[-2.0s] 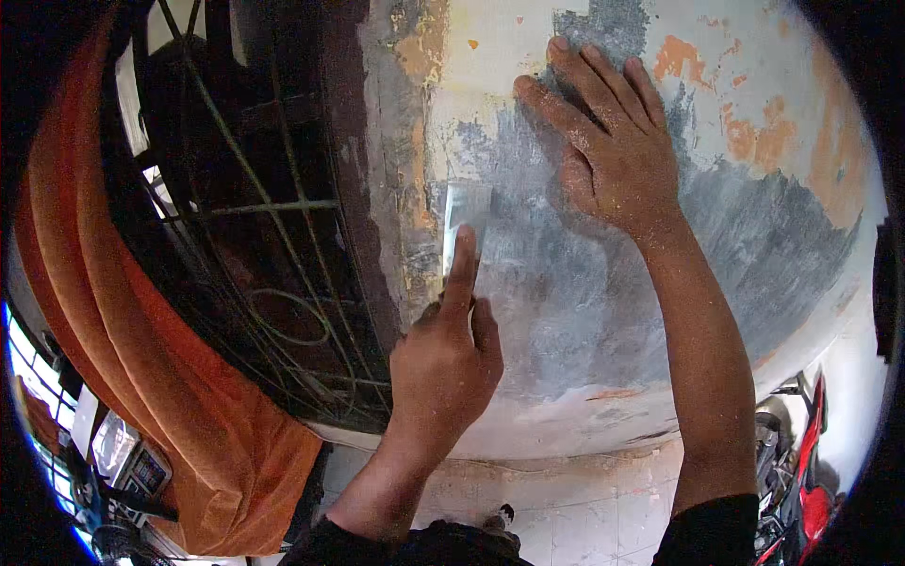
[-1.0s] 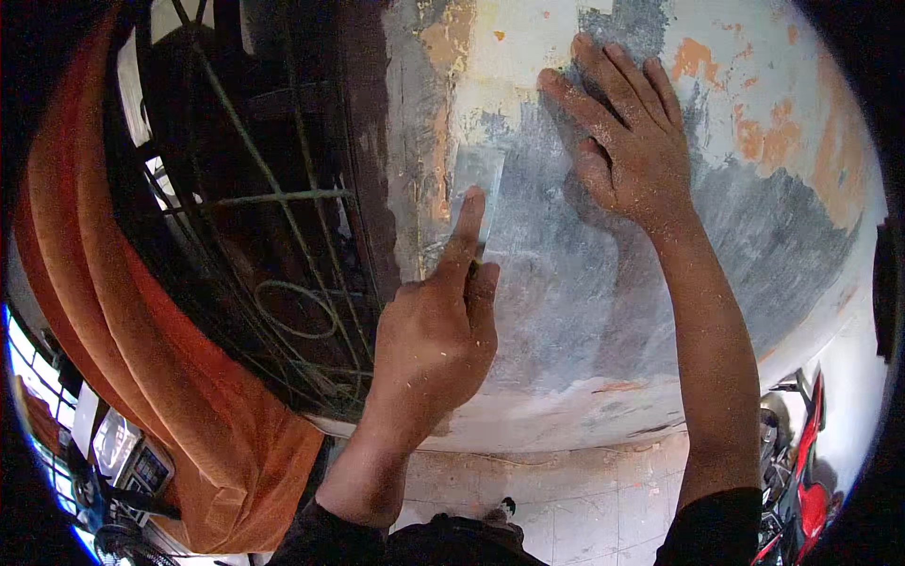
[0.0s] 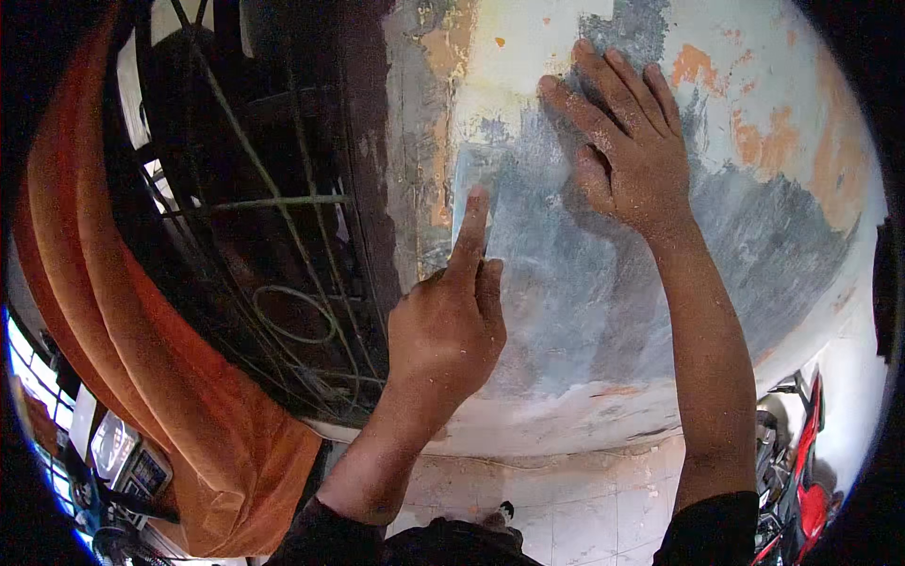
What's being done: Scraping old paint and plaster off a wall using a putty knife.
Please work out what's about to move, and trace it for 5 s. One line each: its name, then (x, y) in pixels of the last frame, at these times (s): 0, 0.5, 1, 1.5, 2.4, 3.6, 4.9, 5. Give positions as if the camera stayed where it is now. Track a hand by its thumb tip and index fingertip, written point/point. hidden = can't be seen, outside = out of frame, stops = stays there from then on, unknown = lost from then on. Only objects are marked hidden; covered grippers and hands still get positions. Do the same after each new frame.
putty knife with black and yellow handle: (474, 225) (458, 259) (467, 219) (463, 248) (457, 237) (482, 237) (473, 252) (482, 216)
left hand: (487, 277)/(467, 193) (481, 291)/(459, 215) (484, 272)/(460, 190) (484, 285)/(460, 206) (476, 284)/(451, 208) (497, 290)/(484, 213) (491, 297)/(479, 225) (493, 280)/(478, 202)
right hand: (589, 150)/(543, 86) (587, 153)/(543, 92) (589, 146)/(544, 89) (586, 156)/(544, 91) (578, 155)/(537, 89) (585, 153)/(546, 87) (577, 147)/(542, 89) (569, 144)/(547, 78)

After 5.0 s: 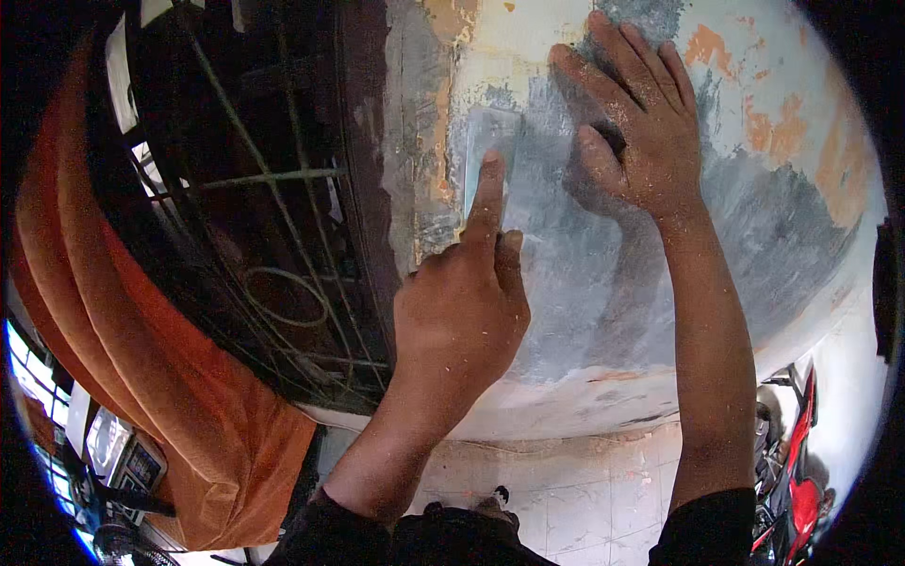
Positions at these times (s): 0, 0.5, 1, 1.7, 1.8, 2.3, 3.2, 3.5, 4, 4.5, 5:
putty knife with black and yellow handle: (486, 192) (479, 254) (486, 209) (482, 208) (485, 195) (489, 234) (486, 223) (478, 241) (478, 205) (459, 241) (495, 213)
left hand: (497, 260)/(483, 178) (495, 285)/(480, 210) (506, 262)/(483, 179) (503, 257)/(481, 175) (507, 245)/(485, 161) (506, 287)/(485, 207) (506, 275)/(482, 196) (495, 282)/(482, 210) (498, 251)/(478, 170) (476, 285)/(461, 214) (510, 261)/(500, 182)

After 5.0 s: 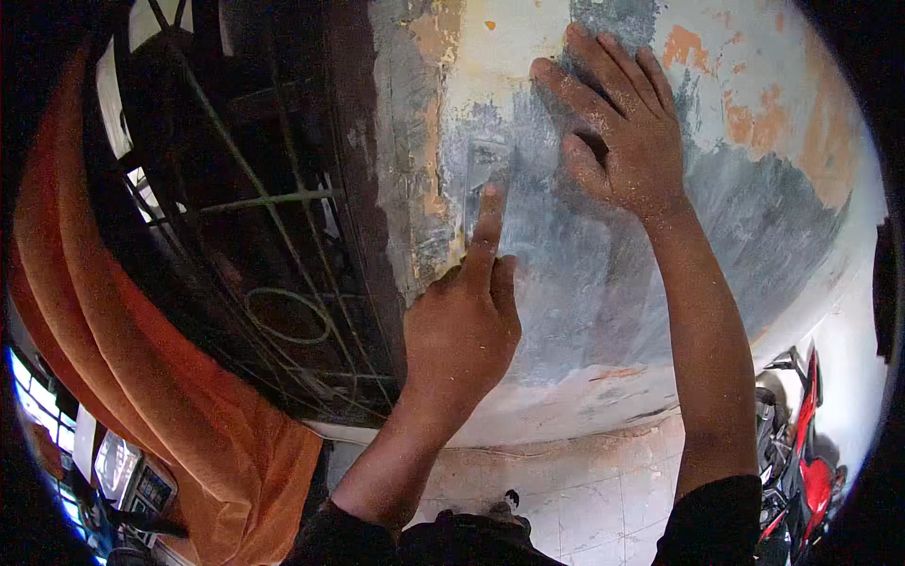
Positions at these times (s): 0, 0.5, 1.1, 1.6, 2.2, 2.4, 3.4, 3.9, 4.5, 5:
putty knife with black and yellow handle: (485, 222) (479, 257) (484, 232) (469, 238) (476, 265) (492, 215) (481, 225) (474, 249) (470, 235) (472, 241)
left hand: (502, 267)/(488, 192) (496, 295)/(482, 227) (499, 279)/(487, 204) (483, 284)/(475, 211) (495, 297)/(487, 225) (502, 269)/(493, 194) (494, 276)/(479, 201) (490, 292)/(478, 218) (485, 277)/(474, 205) (490, 289)/(472, 214)

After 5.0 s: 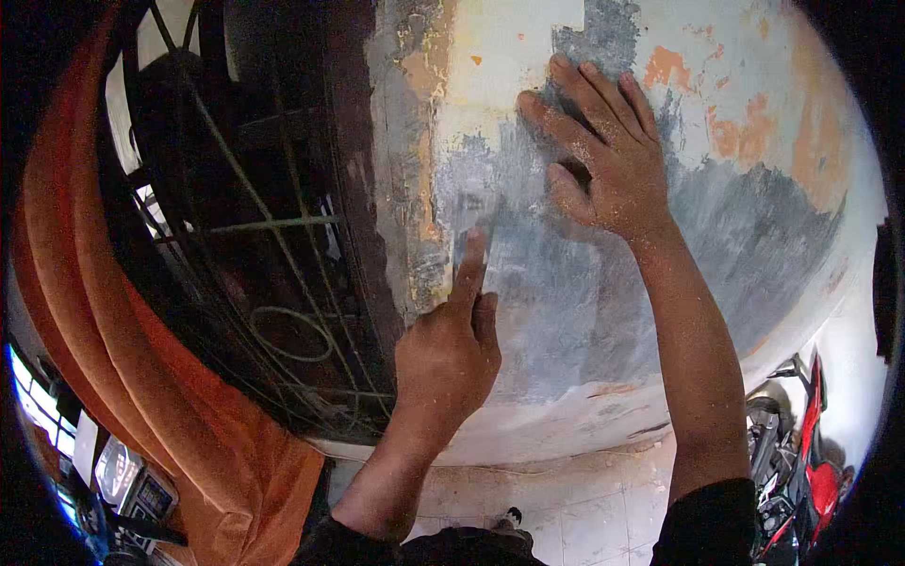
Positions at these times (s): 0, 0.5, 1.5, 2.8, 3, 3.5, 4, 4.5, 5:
putty knife with black and yellow handle: (471, 262) (482, 247) (482, 269) (499, 241) (508, 256) (493, 251) (501, 235) (512, 231) (502, 250)
left hand: (488, 308)/(470, 236) (497, 293)/(485, 222) (498, 313)/(483, 243) (521, 295)/(498, 218) (449, 207)/(458, 141) (414, 175)/(433, 119) (423, 180)/(440, 125) (420, 186)/(444, 146) (419, 183)/(446, 145)
right hand: (562, 165)/(521, 103) (570, 164)/(531, 100) (560, 162)/(521, 99) (496, 330)/(531, 270) (495, 321)/(537, 256) (487, 340)/(504, 276) (490, 318)/(509, 253) (505, 319)/(523, 249) (492, 331)/(510, 264)

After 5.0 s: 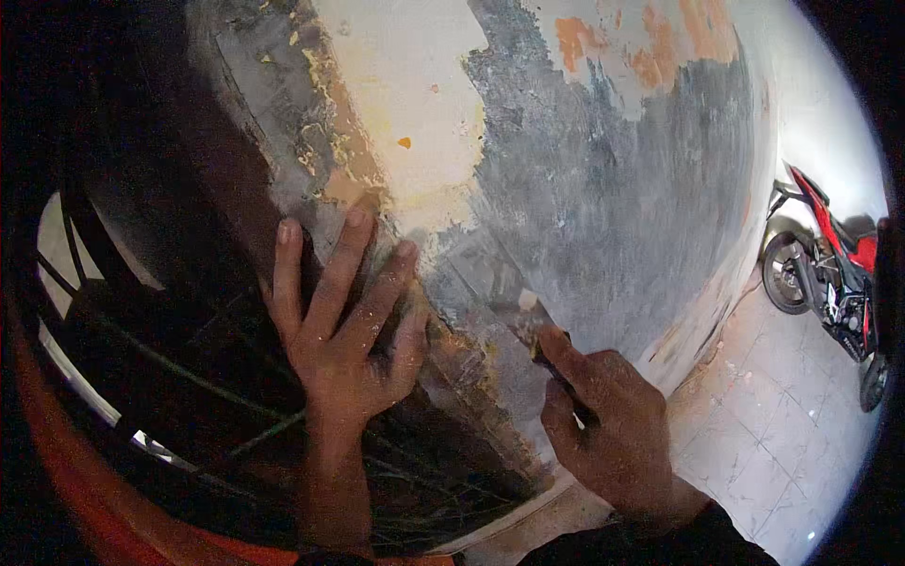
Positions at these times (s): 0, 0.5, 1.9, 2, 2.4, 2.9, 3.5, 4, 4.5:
putty knife with black and yellow handle: (525, 317) (515, 287) (515, 288) (525, 320) (524, 326) (516, 286) (519, 308) (505, 295) (520, 331)
right hand: (561, 391)/(545, 327) (546, 389)/(543, 298) (549, 377)/(537, 302) (563, 396)/(547, 332) (549, 407)/(544, 331) (553, 371)/(536, 300) (543, 396)/(540, 317) (542, 377)/(532, 306) (543, 409)/(536, 336)

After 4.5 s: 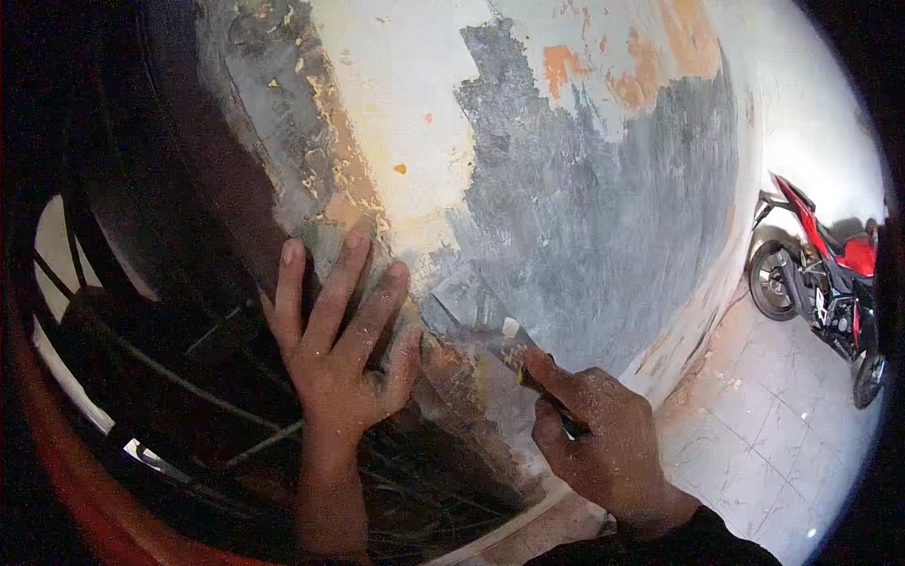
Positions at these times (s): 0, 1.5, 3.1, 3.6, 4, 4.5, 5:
putty knife with black and yellow handle: (509, 344) (518, 345) (516, 263) (519, 291) (516, 315) (511, 336) (497, 305)
right hand: (532, 417)/(525, 348) (549, 402)/(535, 341) (557, 351)/(543, 291) (560, 364)/(546, 300) (554, 386)/(541, 325) (546, 398)/(532, 338) (537, 386)/(518, 323)

